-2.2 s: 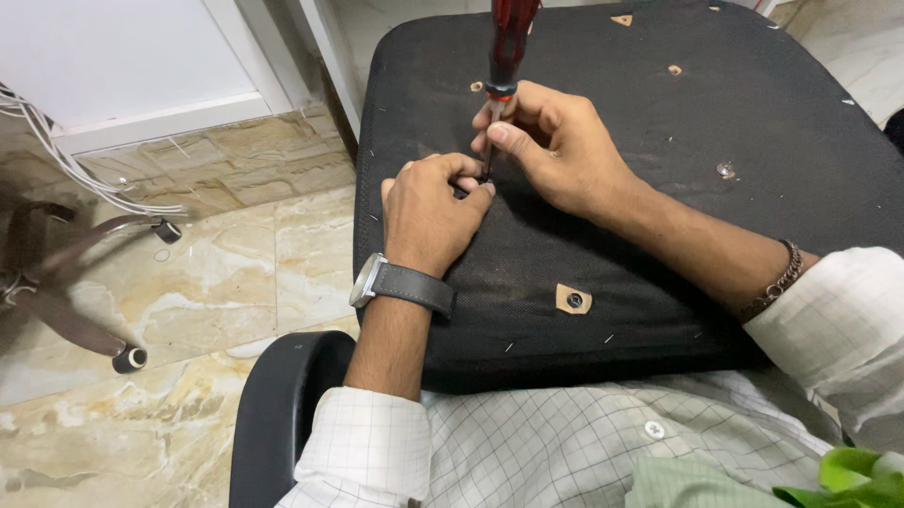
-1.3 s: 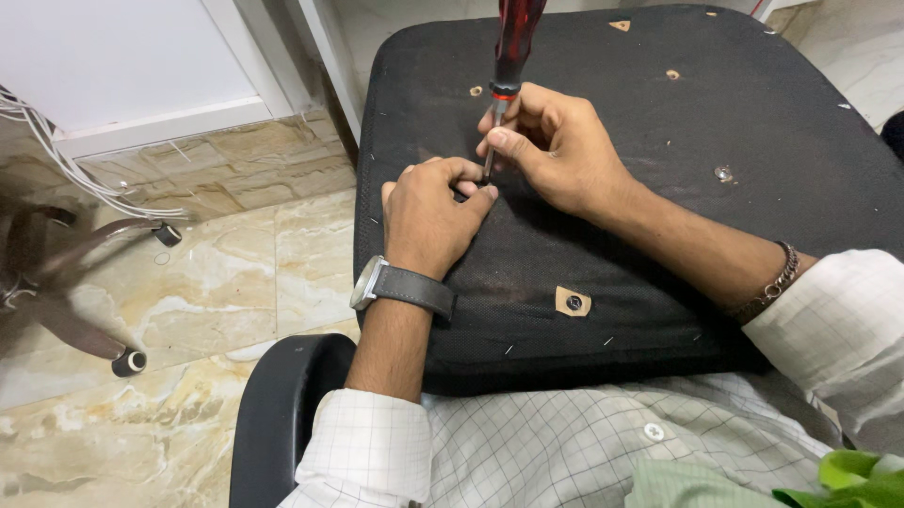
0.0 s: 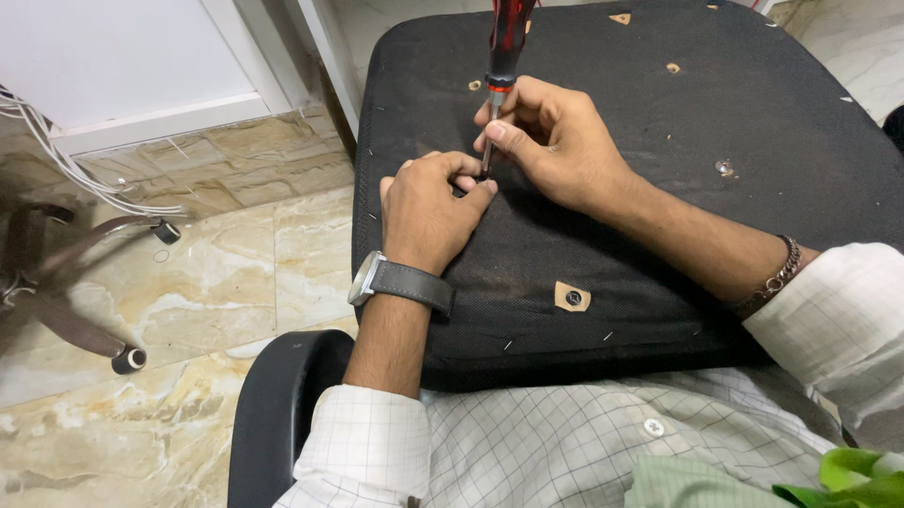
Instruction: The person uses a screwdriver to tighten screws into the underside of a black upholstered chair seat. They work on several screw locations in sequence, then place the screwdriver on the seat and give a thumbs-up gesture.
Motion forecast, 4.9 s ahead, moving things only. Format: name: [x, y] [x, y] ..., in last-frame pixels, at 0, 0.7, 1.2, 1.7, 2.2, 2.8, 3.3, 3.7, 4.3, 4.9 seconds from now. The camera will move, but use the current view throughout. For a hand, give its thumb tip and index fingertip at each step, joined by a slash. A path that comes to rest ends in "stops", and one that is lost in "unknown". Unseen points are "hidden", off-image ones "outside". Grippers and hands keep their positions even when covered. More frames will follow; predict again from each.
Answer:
right hand: [492, 130]/[483, 122] [493, 132]/[495, 128] [490, 135]/[495, 130] [494, 132]/[485, 126] [492, 126]/[491, 125] [491, 131]/[485, 129] [489, 133]/[490, 137] [488, 140]/[489, 134] [490, 140]/[480, 137] [483, 139]/[484, 142]

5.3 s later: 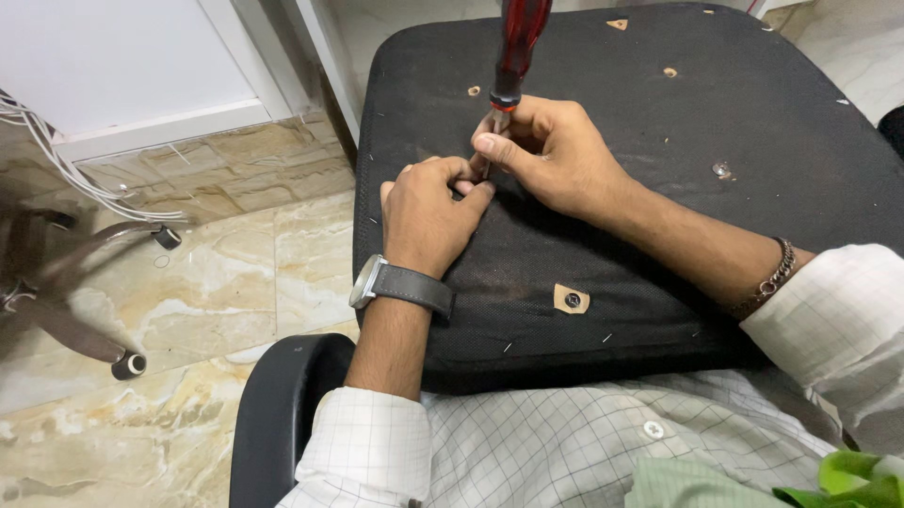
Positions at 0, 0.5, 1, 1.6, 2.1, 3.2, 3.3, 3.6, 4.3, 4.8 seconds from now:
red and black screwdriver: [507, 89] [508, 87] [512, 87] [528, 83] [532, 83] [510, 85] [510, 86] [506, 87] [499, 85] [495, 97]

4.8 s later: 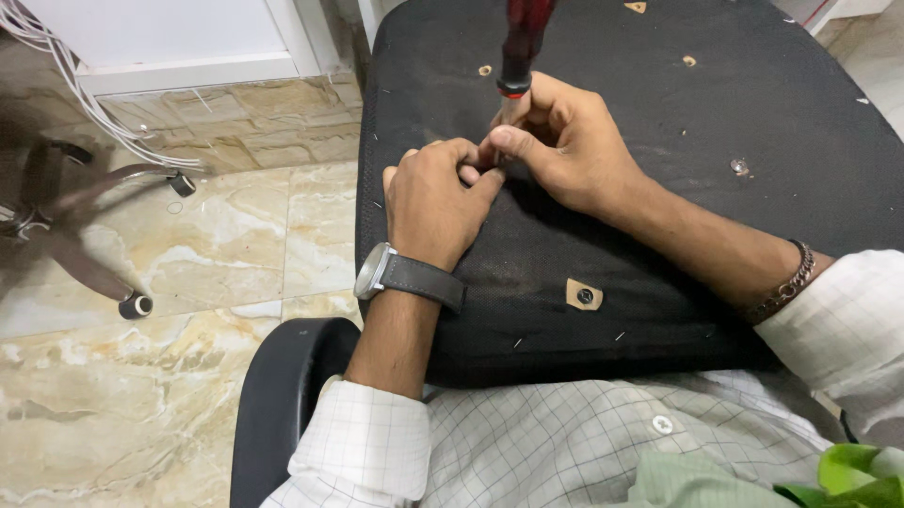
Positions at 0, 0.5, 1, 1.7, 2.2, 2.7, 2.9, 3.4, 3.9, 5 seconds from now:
red and black screwdriver: [514, 76] [495, 72] [530, 64] [517, 57] [515, 58] [519, 60] [520, 70] [523, 62] [518, 65] [528, 65]
right hand: [496, 132]/[501, 131] [490, 131]/[492, 123] [500, 126]/[504, 112] [501, 120]/[495, 123] [501, 124]/[495, 125] [498, 122]/[492, 122] [496, 131]/[509, 130] [495, 128]/[505, 125] [494, 128]/[509, 123] [500, 124]/[500, 124]

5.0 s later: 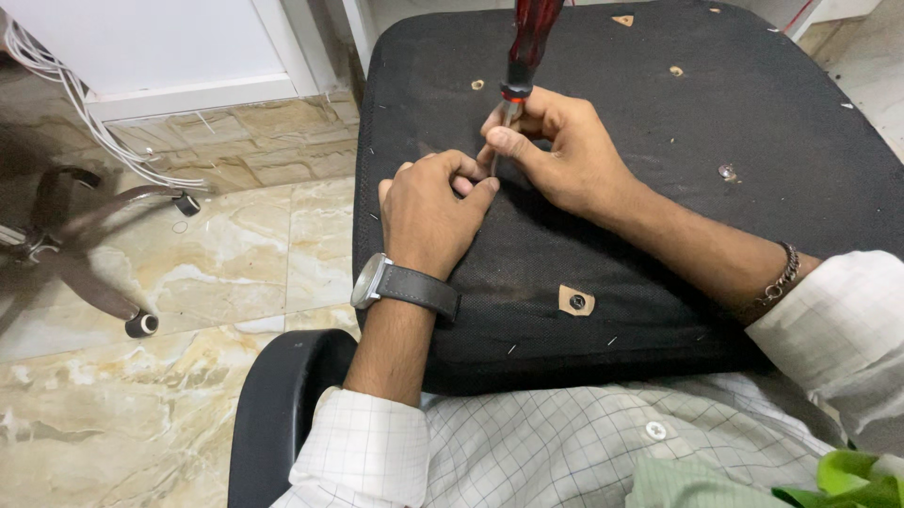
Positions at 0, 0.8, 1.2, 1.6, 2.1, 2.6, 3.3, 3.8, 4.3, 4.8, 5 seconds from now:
red and black screwdriver: [518, 82] [503, 83] [504, 81] [505, 89] [515, 83] [516, 83] [505, 76] [423, 107] [415, 147] [565, 42] [537, 67]
small black screw: [490, 176] [490, 177] [489, 177] [488, 177] [491, 175] [491, 176] [490, 178] [495, 174] [480, 178] [465, 182] [452, 183]
left hand: [494, 186]/[481, 184] [493, 185]/[478, 181] [492, 185]/[478, 185] [491, 187]/[478, 180] [491, 184]/[481, 180] [492, 186]/[482, 185] [492, 186]/[481, 187] [495, 189]/[488, 185] [502, 203]/[487, 187] [468, 191]/[458, 181] [460, 188]/[450, 183]
right hand: [493, 138]/[493, 137] [490, 139]/[482, 143] [490, 146]/[480, 144] [484, 148]/[494, 147] [488, 145]/[502, 144] [489, 143]/[497, 143] [491, 139]/[508, 129] [485, 151]/[483, 158] [486, 165]/[498, 189] [522, 92]/[516, 114] [498, 142]/[495, 147]

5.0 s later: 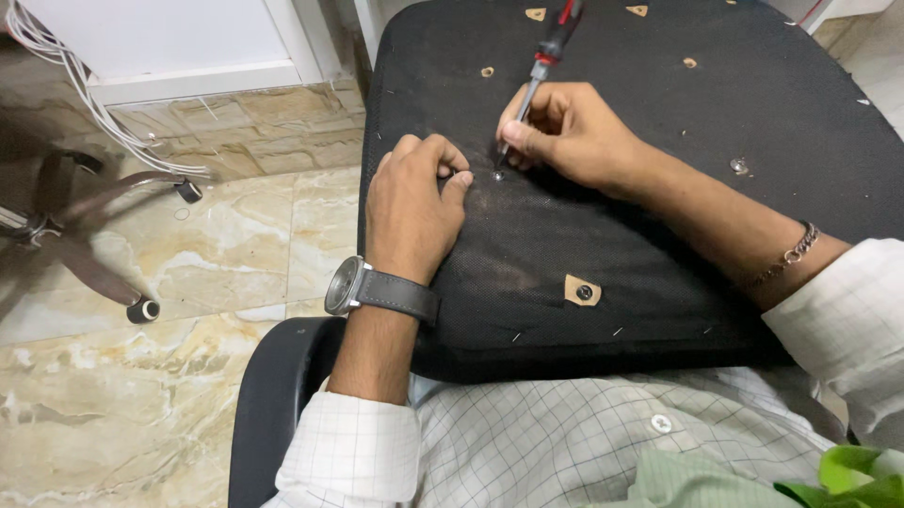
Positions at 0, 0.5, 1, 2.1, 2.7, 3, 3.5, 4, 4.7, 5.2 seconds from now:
red and black screwdriver: [547, 54] [521, 66] [525, 70] [612, 42] outside outside outside outside outside outside
small black screw: [458, 172] [468, 180] [470, 179] [487, 54] [507, 40] [492, 35] [489, 34] [485, 33] [479, 24] [482, 24]
left hand: [466, 177]/[456, 172] [469, 183]/[466, 177] [473, 185]/[465, 174] [489, 59]/[487, 54] [510, 47]/[502, 41] [499, 42]/[489, 35] [493, 45]/[485, 36] [488, 42]/[479, 34] stops
right hand: [506, 130]/[503, 136] [490, 147]/[492, 149] [499, 135]/[499, 139] [553, 73]/[551, 78] outside outside outside outside outside outside

